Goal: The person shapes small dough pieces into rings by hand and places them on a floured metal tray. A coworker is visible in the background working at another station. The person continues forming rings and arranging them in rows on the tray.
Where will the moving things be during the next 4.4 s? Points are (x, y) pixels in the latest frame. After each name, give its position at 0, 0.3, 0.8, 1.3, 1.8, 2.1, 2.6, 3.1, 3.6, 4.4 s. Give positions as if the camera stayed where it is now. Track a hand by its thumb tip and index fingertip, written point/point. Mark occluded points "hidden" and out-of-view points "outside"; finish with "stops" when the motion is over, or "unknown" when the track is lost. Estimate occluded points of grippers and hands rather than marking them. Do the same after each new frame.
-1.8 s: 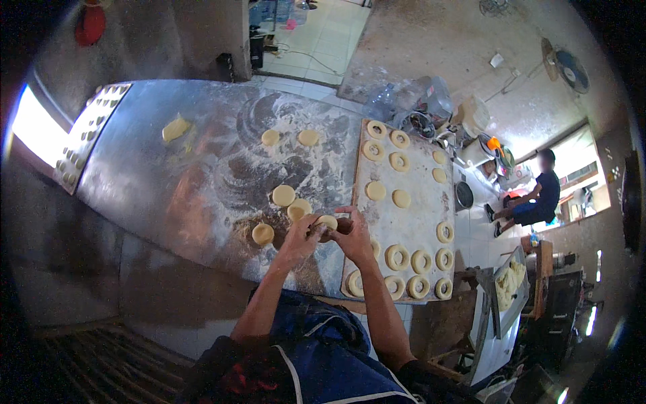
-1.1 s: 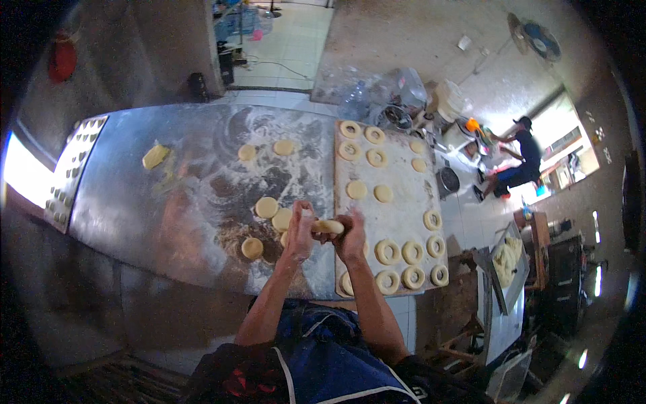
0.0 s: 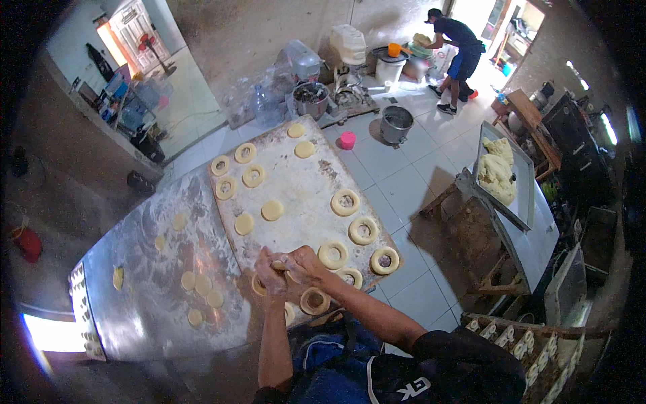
pale dough piece: (280, 265) (308, 254) (317, 214) (312, 221) stops
pale dough piece: (273, 210) (273, 210) (273, 210) (273, 210) (275, 210) (235, 223) (195, 245) (210, 270) (227, 265) (255, 248)
pale dough piece: (244, 223) (244, 223) (244, 223) (244, 223) (253, 226) (202, 253) (189, 262) stops
left hand: (252, 263)/(261, 257) (284, 238)/(296, 243) (293, 206)/(300, 215) (297, 221)/(290, 215) (253, 226)/(245, 222) (210, 254)/(197, 248) (198, 257)/(193, 252) (213, 264)/(209, 254) (212, 259)/(213, 255) (234, 237)/(246, 229)
right hand: (281, 260)/(278, 261) (299, 248)/(307, 256) (321, 221)/(323, 208) (312, 220)/(309, 201) (282, 207)/(282, 203) (241, 222)/(236, 211) (209, 239)/(208, 228) (218, 279)/(208, 258) (225, 248)/(240, 257) (251, 247)/(260, 248)

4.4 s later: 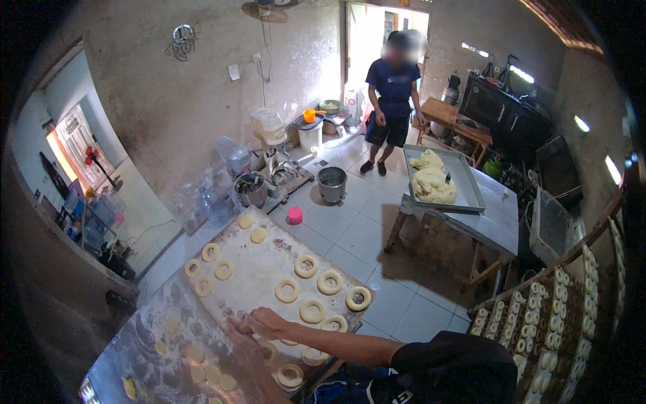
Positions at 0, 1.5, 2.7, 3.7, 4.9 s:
pale dough piece: (245, 326) (269, 312) stops
pale dough piece: (195, 355) (197, 355) (218, 380) (232, 364) (253, 339)
left hand: (225, 323)/(233, 314) (208, 340)/(201, 340) (227, 380)/(222, 371) (221, 355)/(232, 355) (245, 339)/(244, 340)
right hand: (242, 326)/(250, 325) (310, 319)/(301, 308) (232, 377)/(222, 359) (228, 352)/(238, 362) (250, 340)/(254, 337)

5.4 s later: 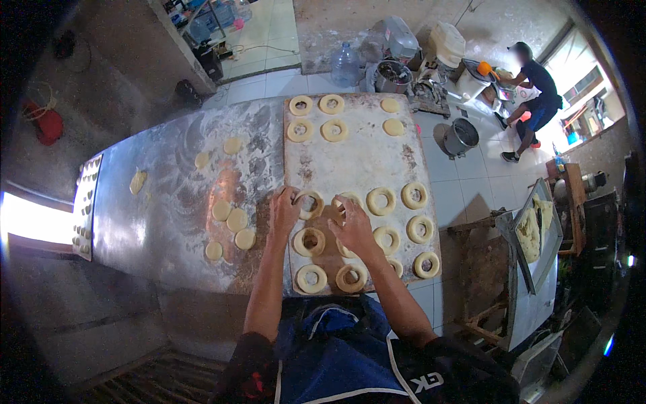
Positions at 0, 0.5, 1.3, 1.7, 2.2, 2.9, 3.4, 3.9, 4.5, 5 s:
pale dough piece: (244, 238) (250, 239) (238, 249) (247, 247) (261, 244) (298, 230) (310, 223) (306, 181) (302, 167) (301, 169)
left hand: (302, 197)/(297, 193) (252, 239)/(241, 235) (236, 250)/(231, 238) (229, 240)/(231, 234) (254, 228)/(260, 239) (283, 215)/(299, 213) (285, 205)/(298, 214) (270, 176)/(279, 175) (300, 166)/(291, 159) (236, 226)/(235, 214)
right hand: (332, 223)/(340, 197) (323, 252)/(324, 236) (254, 253)/(245, 228) (265, 228)/(263, 234) (262, 232)/(272, 249) (302, 223)/(310, 235) (316, 208)/(320, 228) (304, 177)/(307, 182) (316, 178)/(325, 162) (278, 236)/(277, 221)

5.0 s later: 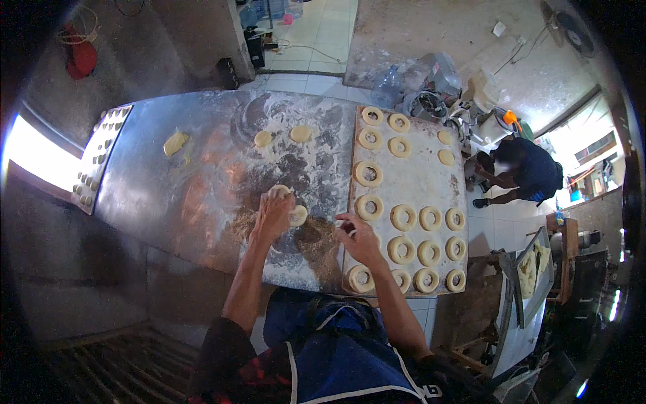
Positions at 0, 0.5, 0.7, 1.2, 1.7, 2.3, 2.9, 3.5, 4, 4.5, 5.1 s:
pale dough piece: (280, 194) (301, 219) (295, 221) (301, 224) (332, 222) (371, 224) (393, 230) (402, 226) (408, 221) (415, 211) (400, 182)
left hand: (287, 215)/(289, 202) (301, 226)/(300, 222) (297, 223)/(295, 207) (290, 221)/(295, 210) (318, 200)/(324, 212) (352, 204)/(363, 213) (370, 210)/(377, 220) (386, 205)/(389, 216) (390, 199)/(391, 214) (397, 188)/(399, 202) (390, 173)/(385, 167)
right hand: (340, 232)/(341, 218) (307, 225)/(311, 212) (304, 227)/(313, 205) (310, 212)/(317, 214) (341, 205)/(334, 226) (377, 209)/(370, 232) (400, 217)/(393, 231) (411, 212)/(402, 226) (416, 208)/(409, 222) (424, 198)/(412, 218) (405, 196)/(412, 182)

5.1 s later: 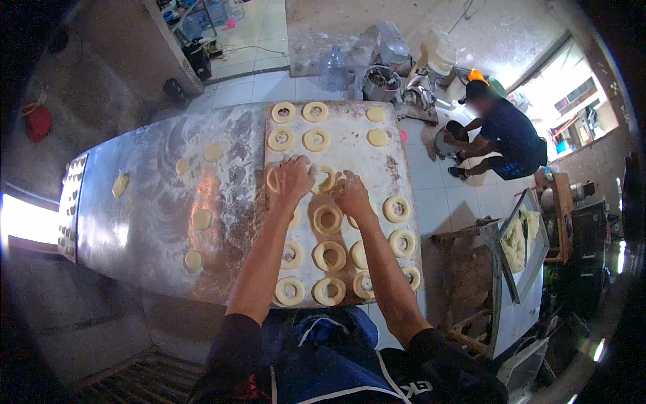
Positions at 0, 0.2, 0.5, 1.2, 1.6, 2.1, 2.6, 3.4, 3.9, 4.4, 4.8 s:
pale dough piece: (201, 219) (201, 219) (201, 219) (240, 229) (231, 240) (228, 252) (262, 231) (330, 216) (365, 209) (363, 202) (361, 170)
left hand: (311, 171)/(306, 165) (319, 175)/(313, 168) (265, 190)/(261, 178) (244, 231)/(237, 220) (232, 243)/(235, 234) (230, 259)/(228, 237) (249, 214)/(268, 213) (313, 196)/(321, 201) (346, 185)/(352, 199) (347, 182)/(352, 194) (344, 152)/(344, 159)
right hand: (333, 192)/(339, 175) (332, 189)/(338, 172) (329, 187)/(336, 170) (257, 238)/(263, 223) (238, 243)/(244, 229) (238, 237)/(244, 221) (266, 223)/(265, 235) (341, 217)/(331, 220) (378, 196)/(366, 210) (376, 188)/(361, 206) (358, 180)/(365, 171)

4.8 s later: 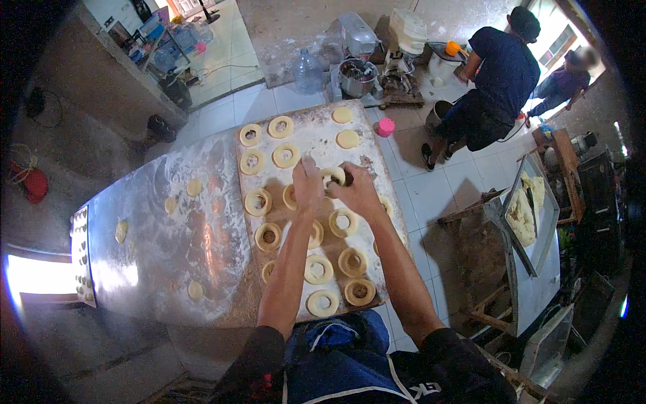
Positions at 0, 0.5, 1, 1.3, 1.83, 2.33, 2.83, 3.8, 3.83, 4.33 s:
pale dough piece: (195, 290) (195, 290) (195, 290) (201, 290) (254, 294) (243, 296) (248, 286) (301, 263) (302, 262) (348, 217)
left hand: (313, 163)/(317, 169) (336, 179)/(327, 174) (268, 225)/(257, 213) (200, 289)/(184, 280) (253, 298)/(247, 287) (237, 302)/(237, 295) (230, 291)/(228, 280) (283, 250)/(291, 257) (283, 246)/(293, 255) (328, 198)/(336, 210)
right hand: (329, 190)/(336, 178) (349, 192)/(352, 176) (372, 269)/(371, 258) (336, 283)/(337, 276) (264, 309)/(265, 295) (244, 304)/(249, 283) (259, 275)/(255, 280) (294, 255)/(292, 263) (297, 253)/(293, 261) (350, 204)/(343, 219)

